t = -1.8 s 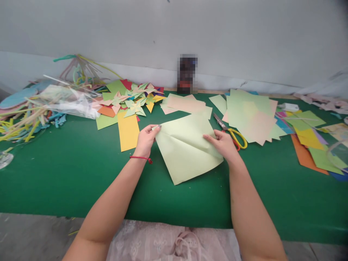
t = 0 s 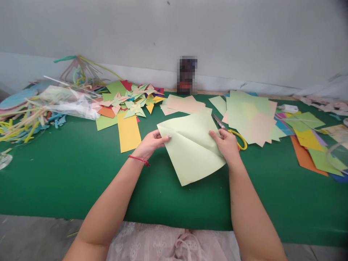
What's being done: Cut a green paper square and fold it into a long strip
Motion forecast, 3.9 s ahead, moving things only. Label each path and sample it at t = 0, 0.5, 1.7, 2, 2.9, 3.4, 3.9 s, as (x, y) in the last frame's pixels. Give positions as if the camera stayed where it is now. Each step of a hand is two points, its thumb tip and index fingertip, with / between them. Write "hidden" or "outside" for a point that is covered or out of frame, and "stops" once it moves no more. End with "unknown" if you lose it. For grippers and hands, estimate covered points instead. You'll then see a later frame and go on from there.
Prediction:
light green paper square: (191, 144) (188, 145) (189, 148) (186, 144) (183, 143) stops
left hand: (171, 137)/(172, 132) (171, 132)/(169, 130) (167, 134)/(165, 135) (163, 135)/(161, 135) (186, 153)/(187, 140) unknown
right hand: (211, 132)/(224, 141) (207, 134)/(220, 141) (206, 135)/(219, 142) (208, 133)/(213, 139) (207, 135)/(208, 135) stops

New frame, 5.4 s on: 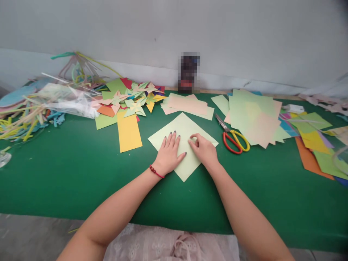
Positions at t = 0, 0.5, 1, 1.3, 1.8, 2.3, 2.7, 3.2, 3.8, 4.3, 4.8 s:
right hand: (191, 141)/(190, 139) (190, 141)/(191, 140) (212, 137)/(213, 141) (211, 137)/(213, 139) (210, 137)/(212, 142) (209, 140)/(212, 143) (207, 140)/(209, 143) (209, 139)/(210, 143) (205, 140)/(206, 144) (197, 143)/(198, 147) (193, 144)/(195, 152)

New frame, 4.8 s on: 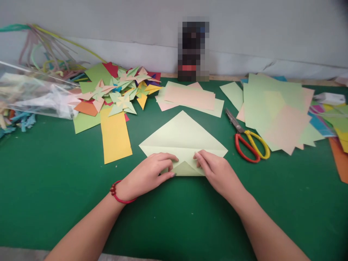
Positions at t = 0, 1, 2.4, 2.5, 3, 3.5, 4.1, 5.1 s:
left hand: (174, 173)/(169, 177) (174, 161)/(181, 155) (174, 161)/(183, 154) (174, 161)/(183, 154) (177, 161)/(184, 153) stops

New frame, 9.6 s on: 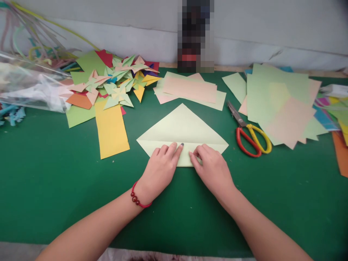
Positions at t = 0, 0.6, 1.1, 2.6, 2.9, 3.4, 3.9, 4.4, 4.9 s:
left hand: (172, 158)/(182, 146) (180, 159)/(182, 147) (184, 164)/(183, 146) (170, 163)/(180, 148) (171, 163)/(180, 150) (171, 158)/(182, 147) stops
right hand: (192, 153)/(197, 160) (191, 153)/(196, 157) (191, 157)/(193, 158) (200, 164)/(193, 162) (200, 164)/(193, 162) (200, 164)/(192, 161) (199, 162)/(186, 149) stops

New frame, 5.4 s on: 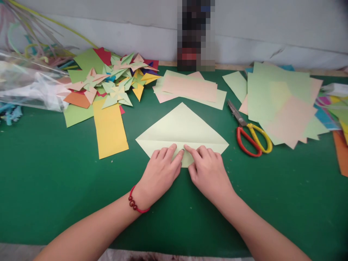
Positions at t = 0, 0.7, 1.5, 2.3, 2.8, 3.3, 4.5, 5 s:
left hand: (179, 163)/(183, 151) (185, 170)/(188, 150) unknown
right hand: (194, 161)/(186, 147) (193, 161)/(186, 147) (200, 163)/(187, 147) (204, 158)/(195, 147) (191, 155)/(193, 161) stops

